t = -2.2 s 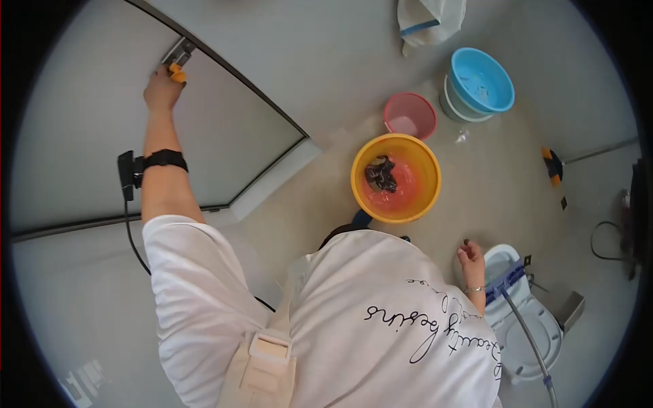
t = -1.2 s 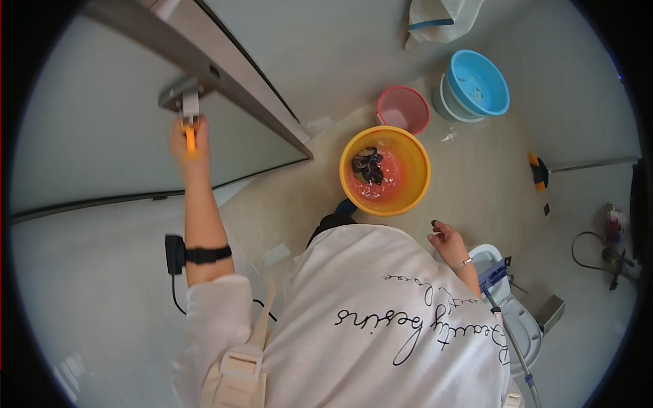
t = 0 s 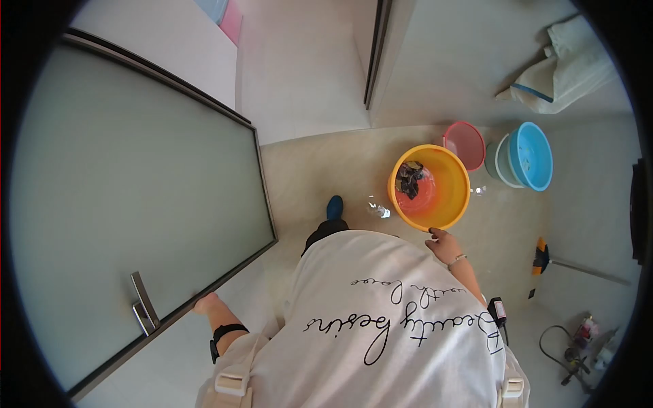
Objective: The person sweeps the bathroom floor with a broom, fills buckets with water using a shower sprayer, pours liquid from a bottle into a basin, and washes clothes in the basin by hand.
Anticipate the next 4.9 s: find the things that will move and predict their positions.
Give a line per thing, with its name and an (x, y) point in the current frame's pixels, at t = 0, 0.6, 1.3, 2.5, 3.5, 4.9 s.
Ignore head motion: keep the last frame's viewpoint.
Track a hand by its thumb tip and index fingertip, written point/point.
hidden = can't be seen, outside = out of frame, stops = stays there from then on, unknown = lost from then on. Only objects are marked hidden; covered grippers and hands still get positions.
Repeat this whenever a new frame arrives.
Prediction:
frosted glass door: (143, 204) (359, 137) stops
blue and yellow broom with metal handle: (574, 267) (574, 267) (574, 267) (574, 267) (574, 267) (594, 211)
left hand: (187, 297)/(188, 288) (212, 248)/(215, 247) (409, 96)/(409, 97) (442, 157)/(437, 152) (544, 197)/(540, 194) (531, 231)/(524, 228)
right hand: (428, 242)/(433, 229) (418, 237)/(422, 225) (466, 235)/(465, 239) (505, 276)/(504, 277) (564, 276)/(561, 280) (598, 196)/(594, 198)

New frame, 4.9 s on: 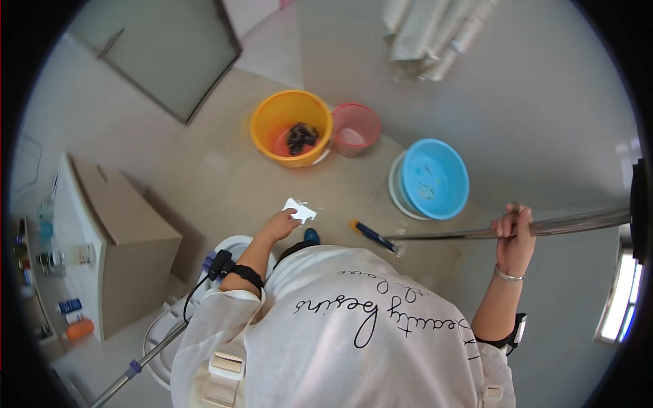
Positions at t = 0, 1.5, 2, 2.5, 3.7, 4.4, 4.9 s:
blue and yellow broom with metal handle: (474, 235) (325, 135) (337, 114) (323, 66) (275, 87) (200, 193) (183, 167)
left hand: (300, 222)/(296, 211) (228, 98)/(231, 87) (259, 42)/(261, 37) (278, 15)/(280, 11) (243, 28)/(244, 25) (221, 84)/(228, 88) (333, 103)/(337, 102)
right hand: (526, 211)/(508, 211) outside outside (234, 0)/outside (198, 2)/(201, 1) (77, 88)/(91, 86) (88, 131)/(99, 126)

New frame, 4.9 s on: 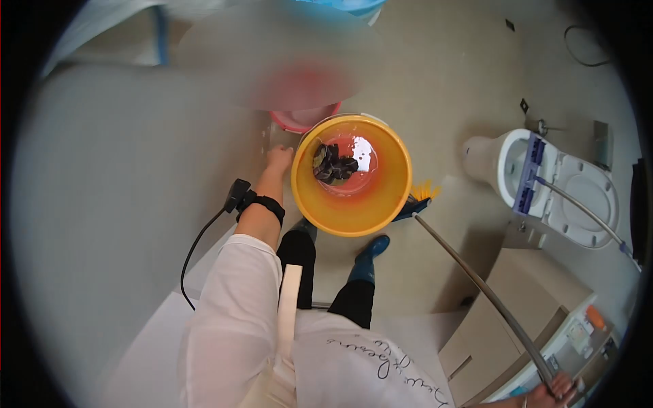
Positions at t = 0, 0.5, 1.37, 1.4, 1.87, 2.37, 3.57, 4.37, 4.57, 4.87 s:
blue and yellow broom with metal handle: (480, 286) (453, 317) (452, 384) (448, 385) (428, 361) hidden hidden hidden hidden hidden
pink plastic bucket: (304, 102) (305, 93) (453, 103) (456, 104) (498, 138) (516, 38) hidden hidden hidden hidden
left hand: (291, 148)/(284, 146) (278, 111)/(283, 114) (416, 99)/(412, 97) (421, 98)/(417, 97) (463, 112)/(454, 108) (487, 22)/(481, 21) unknown

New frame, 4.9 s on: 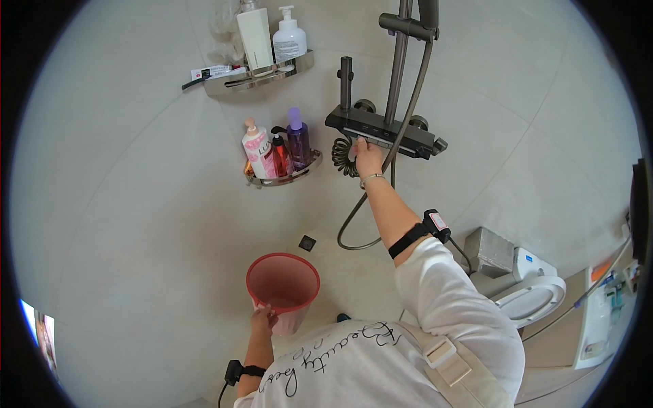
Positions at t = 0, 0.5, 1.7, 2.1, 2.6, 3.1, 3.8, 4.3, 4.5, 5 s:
pink plastic bucket: (283, 287) (281, 290) (273, 327) (268, 311) (283, 333) (272, 328) (267, 330) (267, 328) (267, 320) (280, 299)
black handheld sprayer with coiled hose: (346, 82) (346, 82) (346, 82) (346, 82) (346, 82) (346, 91) (318, 92) (282, 247) (289, 282) (298, 286)
left hand: (267, 305)/(268, 307) (267, 305)/(267, 308) (261, 289)/(262, 288) (264, 239)/(266, 237) (269, 341)/(270, 341) (264, 343)/(263, 344) (259, 347)/(263, 351) (259, 344)/(259, 347) (262, 334)/(261, 336) (270, 311)/(268, 314)
right hand: (360, 137)/(355, 151) (360, 135)/(353, 139) (395, 293)/(399, 290) (407, 250)/(411, 245) (373, 301)/(377, 293) (339, 109)/(353, 99) (312, 104)/(312, 100) (283, 256)/(279, 233) (295, 290)/(285, 269) (302, 293)/(304, 281)

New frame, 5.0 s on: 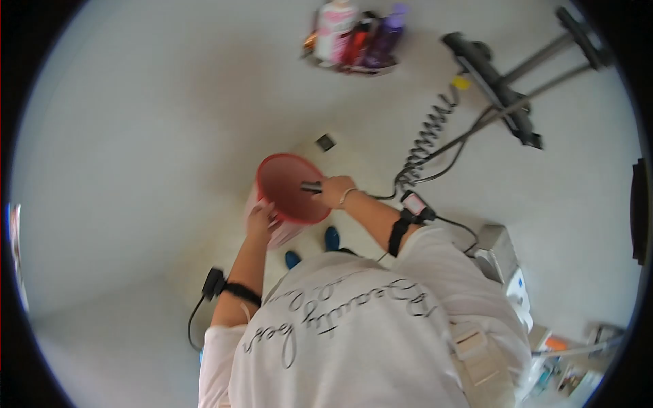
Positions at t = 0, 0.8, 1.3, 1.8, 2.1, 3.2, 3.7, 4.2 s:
pink plastic bucket: (289, 194) (288, 193) (281, 196) (255, 211) (251, 214) (246, 207) (247, 207) (252, 205)
black handheld sprayer with coiled hose: (318, 188) (436, 86) (332, 196) (310, 195) (302, 195) (314, 198) (312, 198) (289, 197)
left hand: (272, 204)/(268, 207) (270, 200)/(267, 203) (268, 201)/(265, 204) (244, 223)/(242, 226) (241, 229)/(239, 232) (245, 228)/(241, 236) (246, 226)/(243, 232) (248, 224)/(246, 227)
right hand: (318, 197)/(325, 183) (434, 103)/(455, 98) (334, 201)/(342, 188) (310, 201)/(320, 197) (301, 203)/(313, 199) (314, 204)/(324, 199) (312, 201)/(324, 196) (292, 205)/(302, 203)

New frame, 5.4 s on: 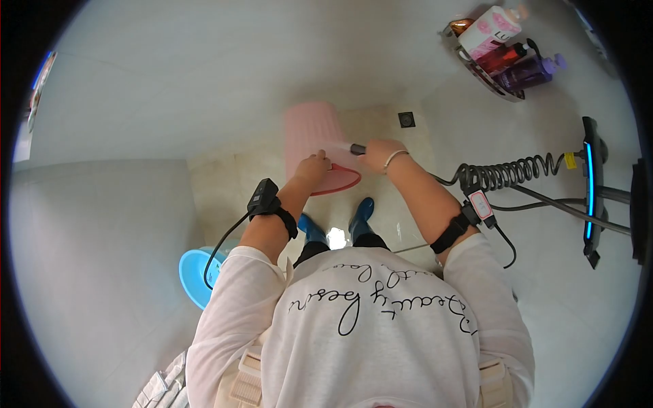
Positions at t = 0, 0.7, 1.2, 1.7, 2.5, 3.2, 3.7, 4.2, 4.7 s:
pink plastic bucket: (317, 143) (337, 146) (322, 124) (331, 124) (350, 142) (346, 140) (426, 143) (394, 154) (402, 139)
black handheld sprayer with coiled hose: (362, 150) (404, 156) (388, 154) (398, 150) (387, 153) (443, 191) (457, 183) (435, 178) (426, 173)
left hand: (323, 170)/(324, 167) (304, 153)/(297, 152) (305, 137)/(309, 138) (311, 140)/(314, 143) (329, 149)/(325, 153) (362, 118)/(349, 120) (398, 132)/(391, 135) (388, 139)/(381, 143) (384, 132)/(376, 137)
right hand: (361, 157)/(375, 158) (403, 164)/(412, 166) (388, 161)/(397, 164) (397, 158)/(405, 161) (387, 163)/(398, 166) (440, 196)/(445, 200) (454, 191)/(464, 190) (442, 191)/(443, 181) (426, 183)/(438, 170)

